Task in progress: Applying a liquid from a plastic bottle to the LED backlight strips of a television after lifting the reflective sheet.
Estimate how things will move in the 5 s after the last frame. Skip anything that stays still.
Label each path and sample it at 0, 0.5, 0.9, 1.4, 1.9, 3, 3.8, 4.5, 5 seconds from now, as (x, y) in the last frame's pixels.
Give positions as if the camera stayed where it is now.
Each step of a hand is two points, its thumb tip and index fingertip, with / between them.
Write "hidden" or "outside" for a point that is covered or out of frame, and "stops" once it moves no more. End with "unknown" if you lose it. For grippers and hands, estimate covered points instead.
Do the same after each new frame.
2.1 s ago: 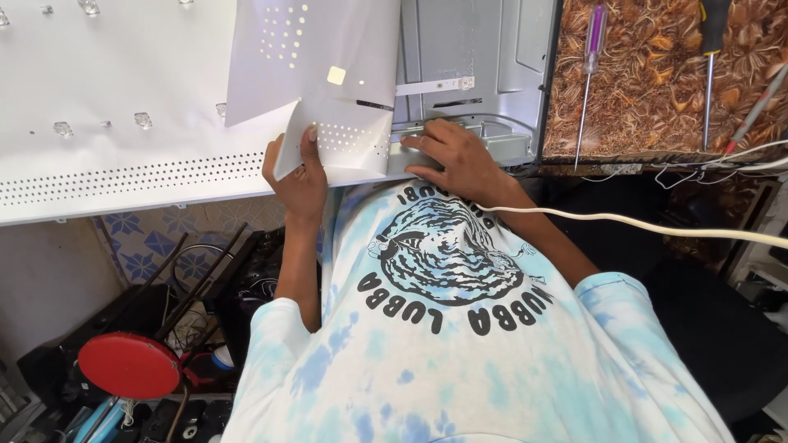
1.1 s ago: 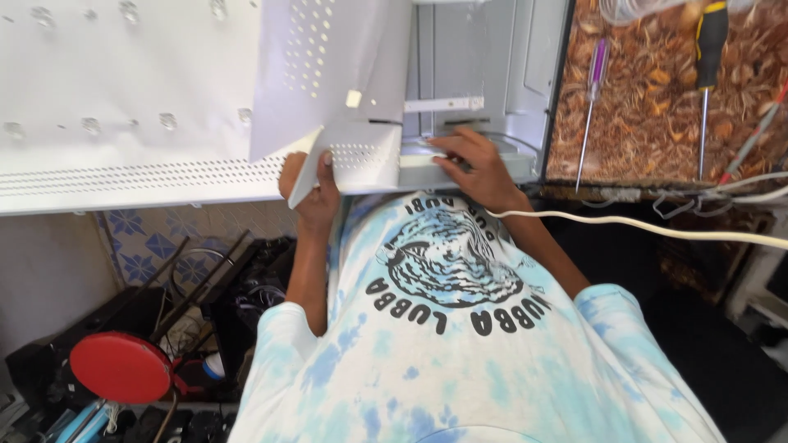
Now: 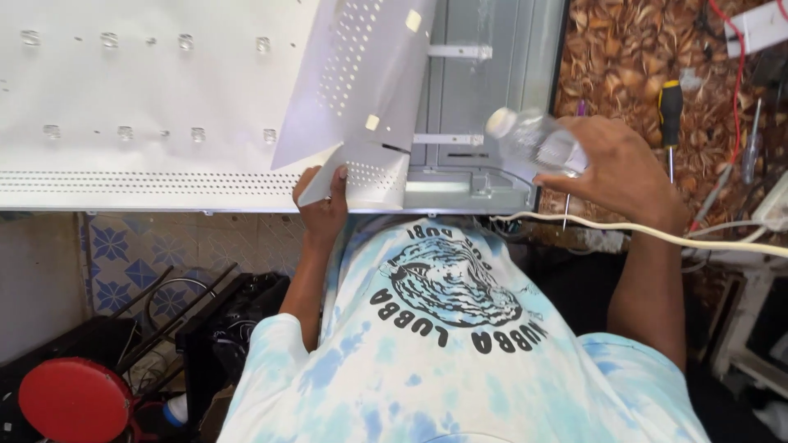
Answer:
white perforated reflective sheet: (345, 108) (348, 120) (346, 121) (343, 121) (337, 121) (333, 124) (333, 125) (330, 127) (325, 130)
clear plastic bottle with white cap: (548, 145) (512, 184) (511, 182) (514, 180) (520, 174) (509, 174) (509, 169) stops
left hand: (342, 171)/(341, 183) (343, 169)/(341, 188) (343, 168)/(340, 186) (340, 168)/(340, 183) (333, 169)/(340, 181) (328, 172)/(339, 185) (326, 175)/(337, 187) (323, 177)/(334, 191) (318, 180)/(328, 194)
right hand: (541, 179)/(554, 124) (514, 213)/(537, 181) (511, 213)/(534, 178) (514, 212)/(537, 177) (513, 205)/(541, 171) (502, 206)/(531, 165) (505, 196)/(534, 163) stops

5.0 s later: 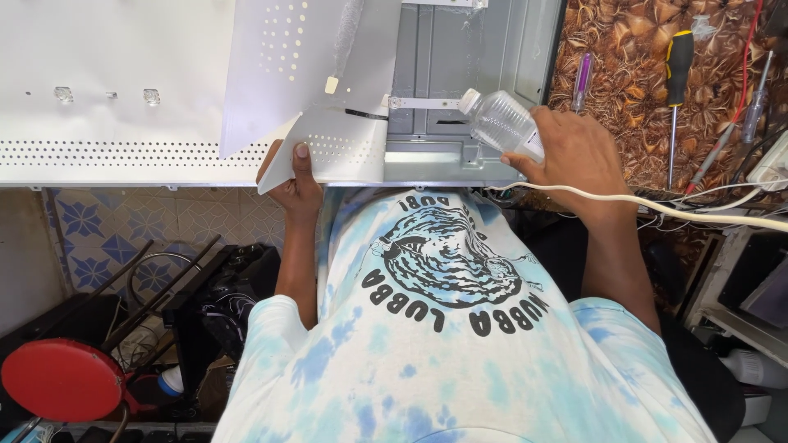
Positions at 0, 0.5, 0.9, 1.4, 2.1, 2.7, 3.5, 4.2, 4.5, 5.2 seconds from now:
white perforated reflective sheet: (303, 86) (304, 86) (303, 84) (301, 84) (295, 68) (278, 24) outside (284, 24) stops
clear plastic bottle with white cap: (507, 126) (505, 129) (498, 140) (498, 130) (451, 87) (368, 106) (420, 103) (447, 93) (462, 83) (483, 74)
left hand: (298, 145)/(310, 161) (299, 144)/(311, 162) (298, 144)/(311, 162) (293, 144)/(310, 159) (287, 121)/(275, 170) (258, 7)/outside (266, 43)/(253, 51) (253, 45)/(220, 57) (249, 41)/(209, 51) (250, 41)/(209, 51)
right hand: (501, 158)/(534, 121) (498, 159)/(528, 120) (491, 172)/(519, 132) (492, 163)/(521, 121) (436, 124)/(443, 75) (353, 152)/(362, 88) (413, 140)/(428, 81) (446, 128)/(457, 70) (462, 115)/(484, 82) (478, 102)/(505, 67)

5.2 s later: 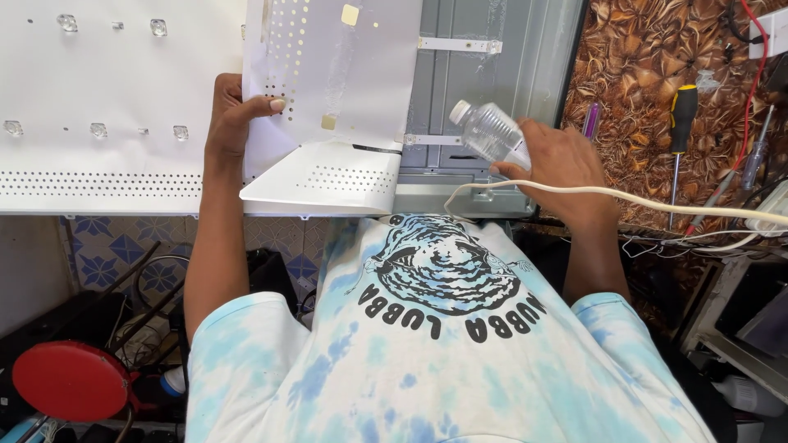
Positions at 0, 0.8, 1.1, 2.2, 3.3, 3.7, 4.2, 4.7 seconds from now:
white perforated reflective sheet: (318, 96) (326, 86) (336, 75) (313, 77) stops
clear plastic bottle with white cap: (497, 138) (495, 142) (494, 144) (493, 122) (497, 118) (496, 126) (498, 125) (504, 118)
left hand: (285, 110)/(247, 118) (306, 77)/(279, 34) (369, 12)/outside (275, 63)/(262, 89) (283, 65)/(234, 84) stops
right hand: (491, 165)/(518, 132) (490, 171)/(512, 129) (490, 174)/(513, 125) (482, 153)/(513, 106) (496, 145)/(520, 102) (497, 155)/(523, 124) (500, 152)/(527, 124) (504, 146)/(532, 116)

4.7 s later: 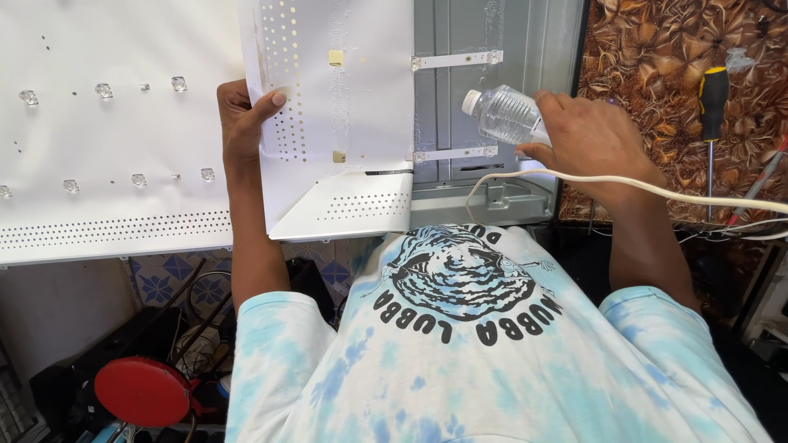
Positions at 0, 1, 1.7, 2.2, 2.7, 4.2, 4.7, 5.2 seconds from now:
white perforated reflective sheet: (323, 106) (320, 104) (320, 107) (326, 99) (335, 74) (318, 88) stops
clear plastic bottle with white cap: (516, 119) (520, 104) (517, 98) (504, 88) (535, 98) (520, 85) (524, 41) (507, 1)
left hand: (287, 95)/(249, 120) (283, 95)/(248, 118) (286, 97)/(250, 121) (300, 76)/(297, 53) (310, 48)/outside (282, 12)/(236, 44) (283, 21)/(233, 49) (282, 21)/(238, 52)
right hand: (519, 148)/(545, 113) (519, 137)/(548, 99) (515, 129)/(547, 89) (496, 129)/(534, 68) (524, 139)/(561, 85) (509, 121)/(539, 64) (509, 85)/(550, 28) (497, 40)/outside

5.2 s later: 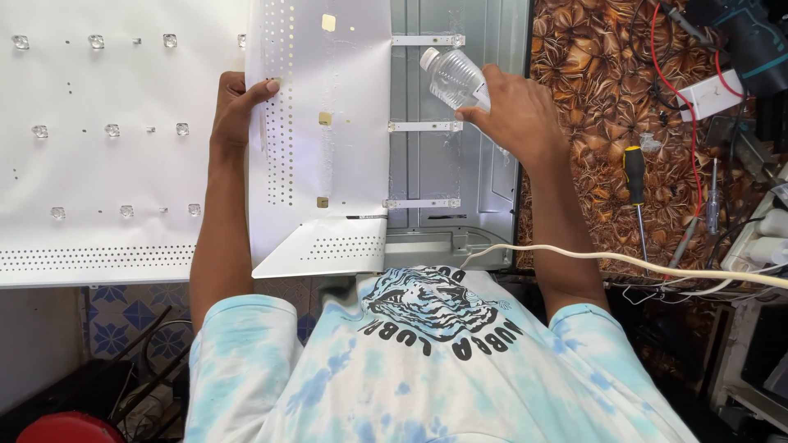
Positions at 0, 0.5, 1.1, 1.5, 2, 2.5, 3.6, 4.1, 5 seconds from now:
clear plastic bottle with white cap: (463, 85) (463, 82) (456, 93) (452, 105) (451, 126) (454, 103) (448, 84) stops
left hand: (280, 85)/(240, 106) (280, 84)/(245, 108) (280, 83)/(244, 106) (275, 80)/(239, 104) (273, 77)/(245, 104) (272, 76)/(242, 104) (310, 65)/(274, 10) unknown
right hand: (456, 112)/(488, 85) (456, 106)/(489, 86) (451, 117)/(482, 97) (450, 130)/(478, 109) (451, 149)/(479, 129) (448, 128)/(479, 106) (433, 99)/(461, 77) (434, 94)/(463, 72) (440, 95)/(463, 82)

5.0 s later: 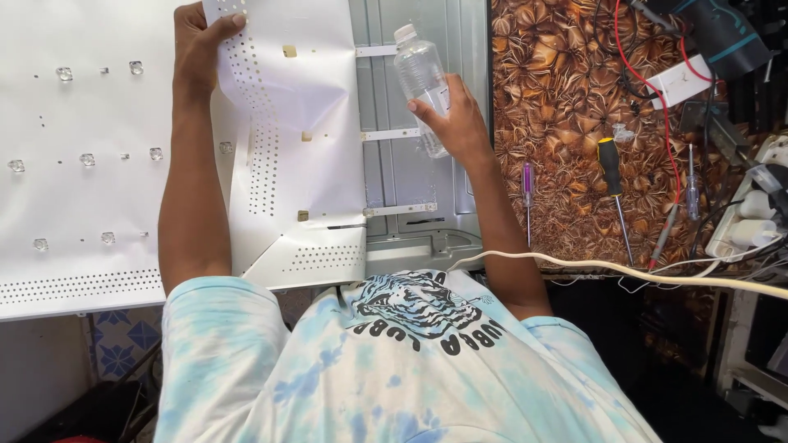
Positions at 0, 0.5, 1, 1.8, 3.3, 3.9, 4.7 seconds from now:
clear plastic bottle with white cap: (424, 89) (436, 80) (426, 86) (432, 61) (435, 49) stops
right hand: (410, 102)/(434, 87) (429, 85)/(439, 78) (417, 109)/(440, 73) (424, 85)/(452, 49) (423, 75)/(456, 41) (421, 71)/(454, 36) (418, 70)/(454, 30)

